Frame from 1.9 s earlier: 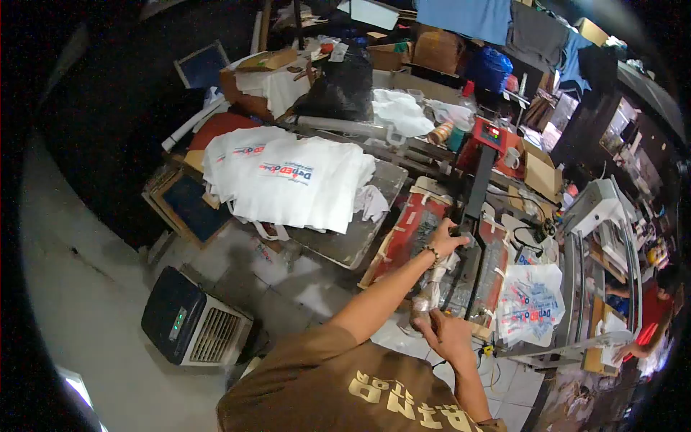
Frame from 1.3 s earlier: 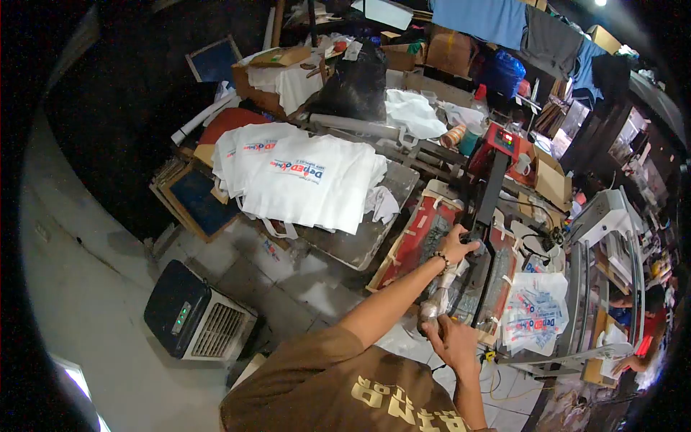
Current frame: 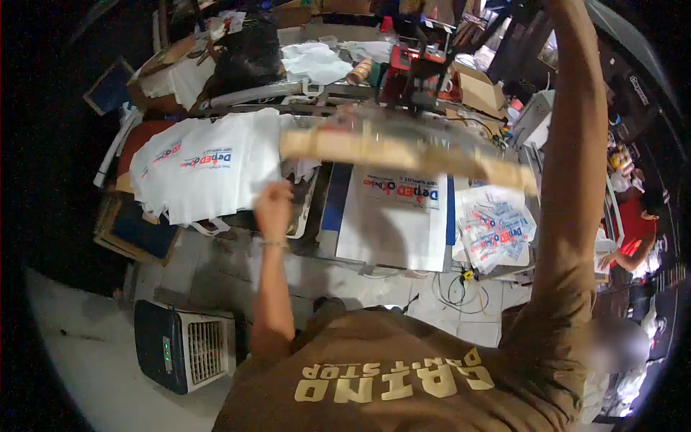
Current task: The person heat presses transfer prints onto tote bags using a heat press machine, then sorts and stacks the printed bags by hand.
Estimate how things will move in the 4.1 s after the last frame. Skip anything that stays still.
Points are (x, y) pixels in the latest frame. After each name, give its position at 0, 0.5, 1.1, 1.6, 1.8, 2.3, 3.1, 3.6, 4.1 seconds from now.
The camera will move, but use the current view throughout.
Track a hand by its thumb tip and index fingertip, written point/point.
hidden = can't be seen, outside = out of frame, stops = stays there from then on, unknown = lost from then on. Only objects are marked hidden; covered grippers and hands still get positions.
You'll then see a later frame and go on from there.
heat press upper platen with lever handle: (410, 146) (420, 95) (421, 75) stops
white printed tote bag: (392, 214) (374, 190) (171, 110) hidden hidden hidden hidden hidden hidden
white printed tote bag: (207, 173) (207, 173) (207, 173) (207, 173) (201, 169) (345, 187) (401, 229) (402, 195) (398, 199)
left hand: (284, 183)/(288, 187) (330, 187)/(326, 187) (148, 139)/(154, 143) (265, 192)/(260, 178) (237, 169)/(233, 162) (298, 209)/(273, 187) (379, 199)/(370, 188) (368, 160)/(357, 155) (369, 166)/(353, 152)

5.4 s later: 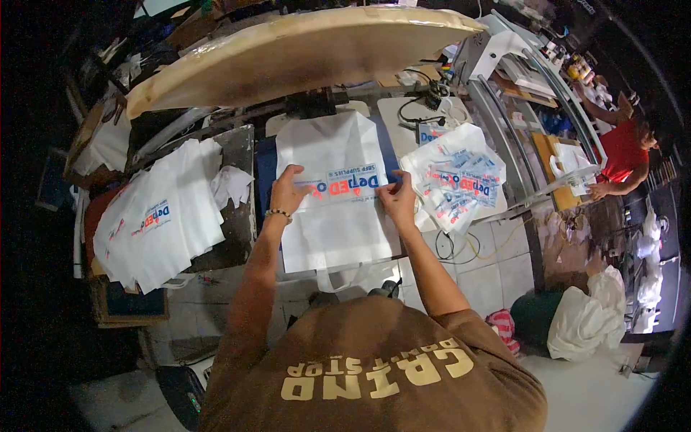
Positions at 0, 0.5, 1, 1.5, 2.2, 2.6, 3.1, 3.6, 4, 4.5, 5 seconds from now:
heat press upper platen with lever handle: (302, 56) (302, 56) (294, 57) (310, 116) (334, 195) stops
left hand: (312, 185)/(301, 167) (328, 175)/(342, 126) unknown
right hand: (379, 185)/(397, 169) (356, 216)/(358, 204) (356, 222)/(363, 201) (361, 229)/(368, 214) (396, 292)/(405, 292) (371, 315)/(389, 304) (321, 301)/(336, 286) stops

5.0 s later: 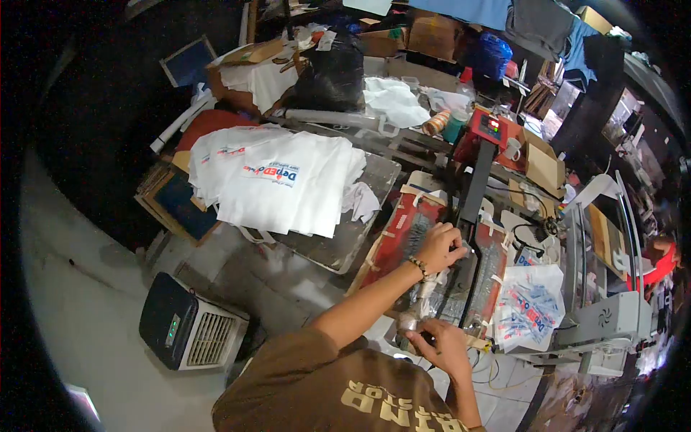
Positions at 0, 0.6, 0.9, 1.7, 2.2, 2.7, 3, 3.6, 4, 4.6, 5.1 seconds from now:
heat press upper platen with lever handle: (432, 265) (432, 265) (432, 265) (432, 265) (432, 265) (432, 265) (432, 265) (432, 265) (460, 273) (519, 187) (499, 166)
left hand: (464, 247)/(455, 243) (462, 249)/(447, 225) (463, 246)/(449, 231) (464, 247)/(453, 233) (463, 247)/(453, 233) (465, 247)/(453, 232) (463, 247)/(452, 233) (464, 246)/(453, 233) (441, 206)/(441, 203) (398, 267)/(389, 256) (390, 252)/(385, 248)
right hand: (410, 332)/(422, 331) (413, 332)/(424, 334) (414, 333)/(424, 335) (415, 333)/(426, 334) (414, 334)/(425, 334) (414, 334)/(426, 335) (414, 334)/(424, 335) (410, 334)/(423, 338) (527, 284)/(549, 297) unknown

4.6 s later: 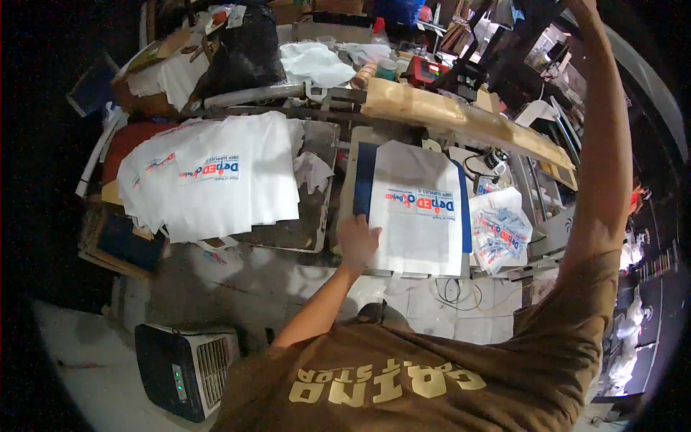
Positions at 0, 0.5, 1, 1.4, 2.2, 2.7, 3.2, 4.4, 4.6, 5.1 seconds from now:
heat press upper platen with lever handle: (470, 124) (452, 108) stops
white printed tote bag: (417, 208) (405, 207) (347, 185) (251, 151) (247, 164) (247, 164) hidden hidden hidden hidden
DepEd logo transfer film: (419, 202) (411, 203) (361, 177) (252, 144) (250, 158) (250, 158) hidden hidden hidden hidden
bunch of white printed tote bags: (162, 173) (162, 173) (162, 173) (162, 173) (151, 165) (80, 129) (190, 127) hidden hidden hidden
left hand: (377, 227)/(365, 218) (365, 215)/(359, 213) (319, 168)/(319, 154) (196, 147)/(195, 144) (134, 168)/(122, 159) (77, 100)/(74, 84) (138, 126)/(137, 117) (202, 279)/(202, 278) (205, 280)/(204, 279) (193, 284)/(191, 283)

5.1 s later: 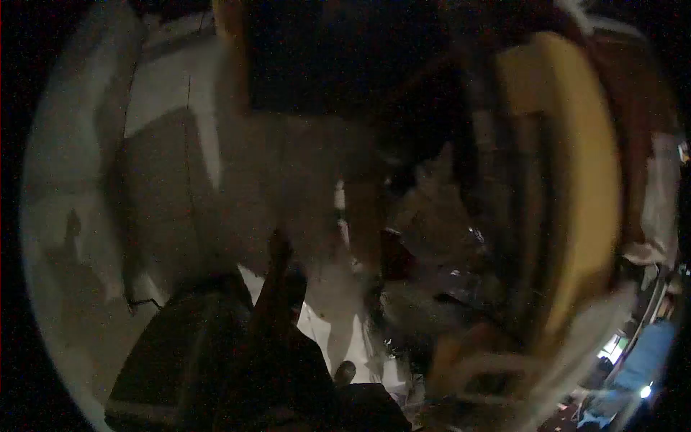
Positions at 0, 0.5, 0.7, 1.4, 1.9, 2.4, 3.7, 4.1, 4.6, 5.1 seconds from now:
white printed tote bag: (308, 205) hidden hidden (549, 426) (546, 429) (541, 425) (534, 427) outside stops
right hand: (537, 390)/(565, 371) (551, 409)/(581, 384) outside/(568, 420) outside/(521, 425) outside/(511, 422) outside/(508, 424) outside/(497, 425) stops

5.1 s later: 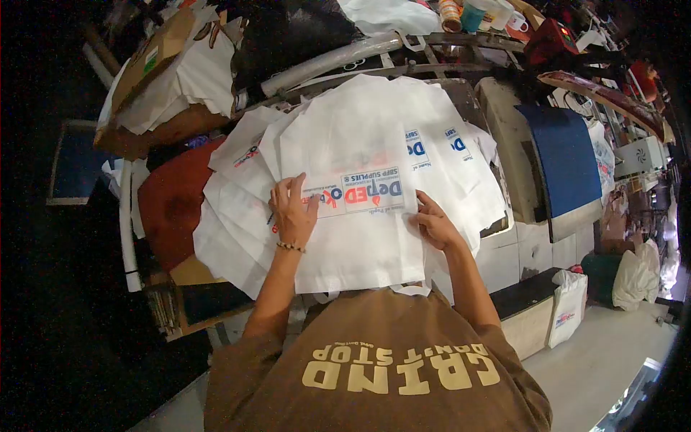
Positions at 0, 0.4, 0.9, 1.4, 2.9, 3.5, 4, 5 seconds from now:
white printed tote bag: (354, 194) (382, 192) (551, 186) (565, 171) (566, 180) stops
white printed tote bag: hidden hidden (278, 242) (278, 242) (326, 215) (337, 207) stops
left hand: (319, 195)/(310, 179) (315, 190)/(308, 173) (348, 218)/(343, 198) (257, 215)/(235, 203) (261, 187)/(255, 173) (287, 201)/(282, 197) (305, 225)/(306, 225) (380, 209)/(377, 203)
right hand: (411, 217)/(409, 191) (414, 196)/(425, 175) (589, 196)/(598, 184) (580, 167)/(589, 155) (398, 189)/(379, 192) (387, 213)/(389, 192) (387, 212)/(389, 193) (393, 220)/(388, 198)

